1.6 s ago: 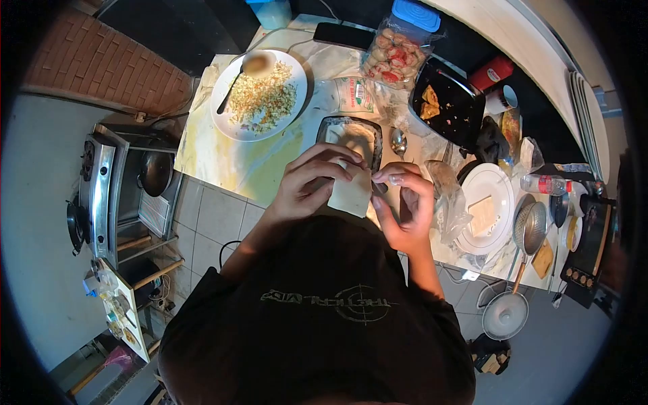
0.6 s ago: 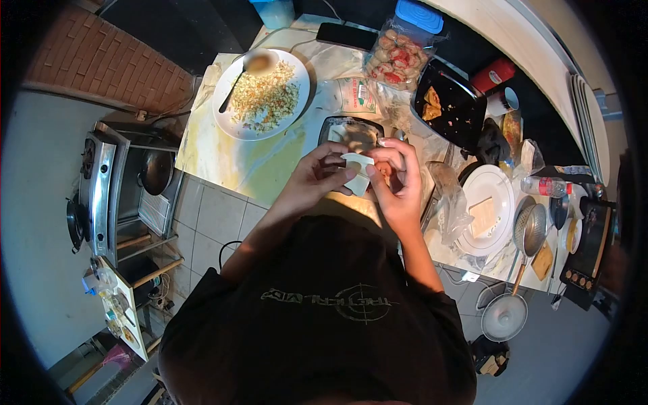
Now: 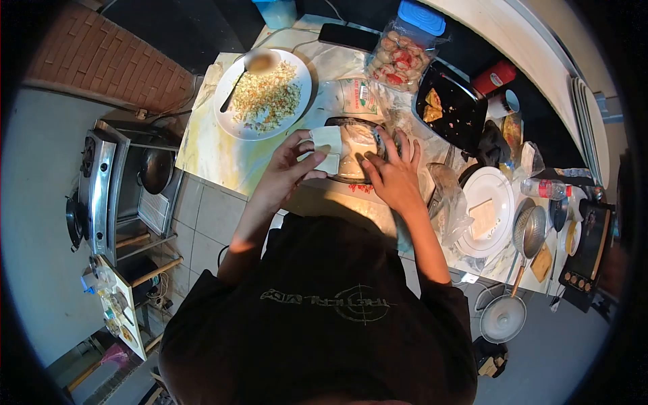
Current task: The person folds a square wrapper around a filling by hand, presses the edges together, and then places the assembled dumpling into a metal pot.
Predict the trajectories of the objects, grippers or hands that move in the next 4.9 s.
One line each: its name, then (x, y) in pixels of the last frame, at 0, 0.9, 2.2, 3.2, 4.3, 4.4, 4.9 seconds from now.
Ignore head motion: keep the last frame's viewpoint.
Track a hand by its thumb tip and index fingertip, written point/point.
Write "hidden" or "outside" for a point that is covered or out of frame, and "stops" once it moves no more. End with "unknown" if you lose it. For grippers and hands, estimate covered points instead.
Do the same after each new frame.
pale square dumpling wrapper with filling: (325, 149) (351, 155) (358, 164) (361, 168) (358, 169) stops
left hand: (319, 155)/(317, 135) (349, 165)/(348, 144) (356, 180)/(355, 151) (357, 188)/(359, 157) stops
right hand: (369, 164)/(373, 159) (429, 151)/(391, 133) (379, 190)/(373, 170) (374, 195)/(369, 167) (369, 192)/(361, 173) (366, 197)/(359, 177) (371, 200)/(371, 177)

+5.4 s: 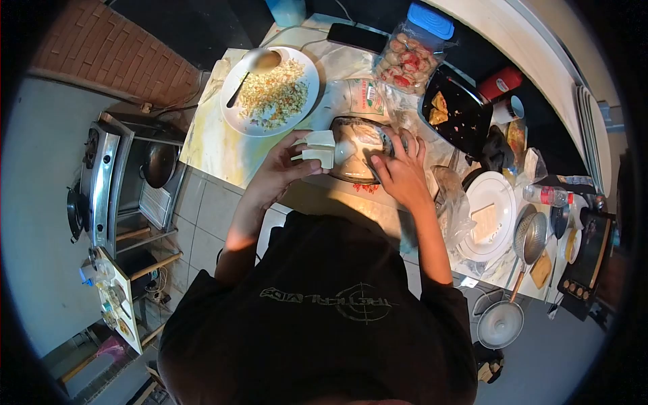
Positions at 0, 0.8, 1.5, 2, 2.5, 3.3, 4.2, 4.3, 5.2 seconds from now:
pale square dumpling wrapper with filling: (319, 149) (337, 150) (357, 159) (359, 161) (362, 168) (361, 165) (357, 177) (355, 176) (374, 163)
left hand: (317, 167)/(314, 130) (311, 129)/(333, 137) (327, 133)/(357, 141) (336, 140)/(357, 146) (361, 181)/(366, 158) (356, 165)/(363, 151) (355, 173)/(351, 160) (351, 172)/(348, 168) (369, 181)/(367, 161)
right hand: (378, 160)/(382, 157) (435, 136)/(409, 119) (371, 186)/(374, 168) (381, 185)/(381, 165) (380, 162)/(384, 134) (373, 169)/(382, 142) (363, 178)/(378, 142) (362, 178)/(374, 146) (377, 171)/(404, 136)

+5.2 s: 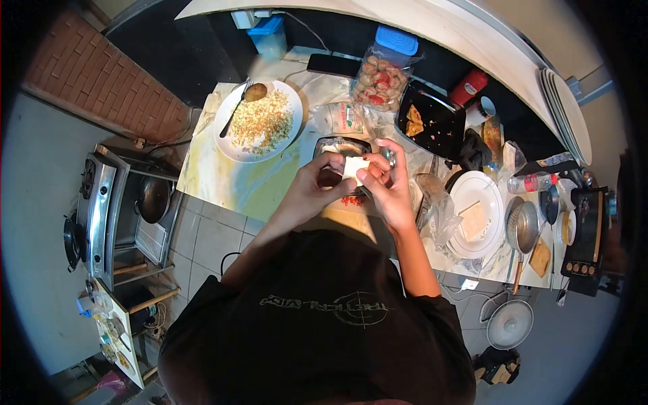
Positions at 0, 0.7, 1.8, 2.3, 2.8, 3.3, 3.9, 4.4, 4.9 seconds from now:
pale square dumpling wrapper with filling: (355, 169) (366, 222) (378, 177) (372, 179) (376, 186) (374, 188) (366, 185) (365, 180) (362, 178)
left hand: (352, 185)/(349, 168) (352, 223)/(359, 202) (365, 205)/(364, 172) (367, 191)/(368, 166) (359, 190)/(366, 175) (359, 196)/(359, 177) (363, 192)/(370, 164) (360, 187)/(364, 161) (359, 186)/(360, 161)
right hand: (358, 174)/(378, 142) (364, 228)/(397, 228) (389, 177)/(382, 140) (378, 189)/(401, 143) (377, 195)/(395, 170) (375, 196)/(392, 175) (372, 196)/(384, 178) (369, 199)/(373, 182) (371, 198)/(370, 177)

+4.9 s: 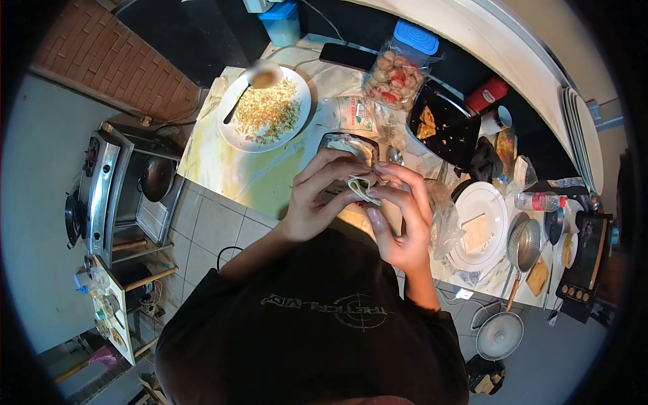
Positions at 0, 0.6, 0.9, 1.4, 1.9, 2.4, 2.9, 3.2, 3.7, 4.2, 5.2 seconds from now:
pale square dumpling wrapper with filling: (363, 188) (364, 187) (363, 188) (314, 159) (316, 151) (340, 152) (348, 163) (351, 172) (354, 175) (356, 180) (359, 183)
left hand: (360, 195)/(363, 169) (357, 196)/(364, 172) (361, 196)/(366, 173) (315, 170)/(314, 149) (319, 162)/(317, 142) (344, 163)/(342, 143) (347, 173)/(348, 149) (346, 179)/(352, 158) (346, 182)/(352, 162) (354, 186)/(354, 168) (350, 191)/(351, 181)
right hand: (371, 210)/(372, 190) (374, 204)/(381, 186) (366, 207)/(374, 187) (366, 174)/(370, 170) (375, 162)/(375, 169) (421, 161)/(365, 160) (394, 178)/(357, 160) (397, 186)/(362, 169) (381, 191)/(378, 170) (360, 192)/(375, 176) (360, 194)/(375, 199)

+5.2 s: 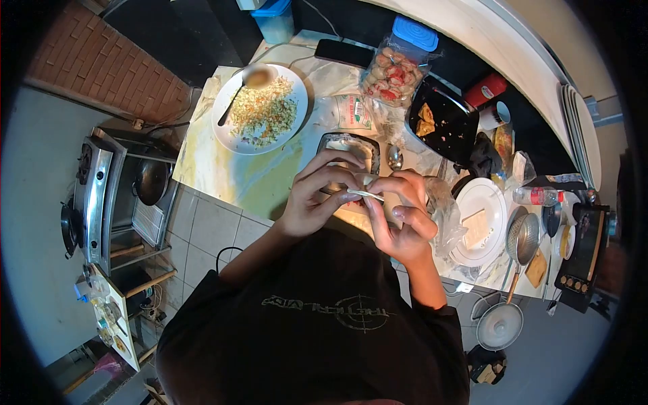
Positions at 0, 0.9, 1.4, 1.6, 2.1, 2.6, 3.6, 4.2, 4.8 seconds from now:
pale square dumpling wrapper with filling: (366, 190) (363, 191) (361, 192) (361, 193) (364, 191) (360, 176) (360, 187) (356, 187) (340, 162)
left hand: (356, 197)/(357, 188) (356, 201)/(353, 187) (356, 202)/(363, 177) (360, 202)/(364, 178) (361, 197)/(364, 184) (350, 177)/(355, 165) (357, 202)/(363, 173) (350, 198)/(360, 175) (340, 172)/(343, 154)
right hand: (367, 201)/(384, 208) (371, 204)/(393, 217) (369, 206)/(386, 208) (368, 208)/(382, 208) (364, 202)/(392, 192) (357, 197)/(387, 169) (368, 198)/(394, 175) (363, 197)/(389, 176) (384, 199)/(413, 177)

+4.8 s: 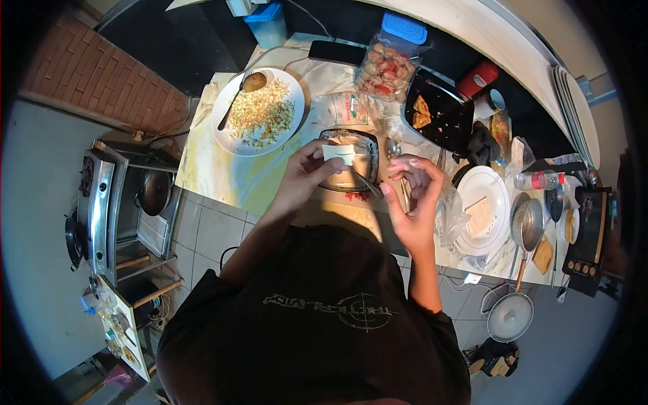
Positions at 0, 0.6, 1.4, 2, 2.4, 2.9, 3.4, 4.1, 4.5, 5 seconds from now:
pale square dumpling wrapper with filling: (338, 155) (321, 189) (418, 275) (415, 331) (418, 322) (388, 271) (376, 229) (492, 275) (526, 270) (525, 271)
left hand: (339, 164)/(342, 147) (314, 193)/(325, 183) (417, 285)/(420, 270) (416, 337)/(418, 325) (419, 328)/(420, 315) (390, 278)/(392, 266) (376, 241)/(376, 223) (481, 281)/(482, 268) (501, 276)/(498, 275) (496, 274)/(491, 278)
right hand: (384, 186)/(410, 162) (379, 228)/(392, 209) (455, 316)/(465, 309) (460, 283)/(473, 275) (445, 300)/(448, 293) (447, 273)/(454, 261) (406, 255)/(410, 236) (497, 280)/(507, 263) (524, 273)/(532, 258) (525, 272)/(531, 256)

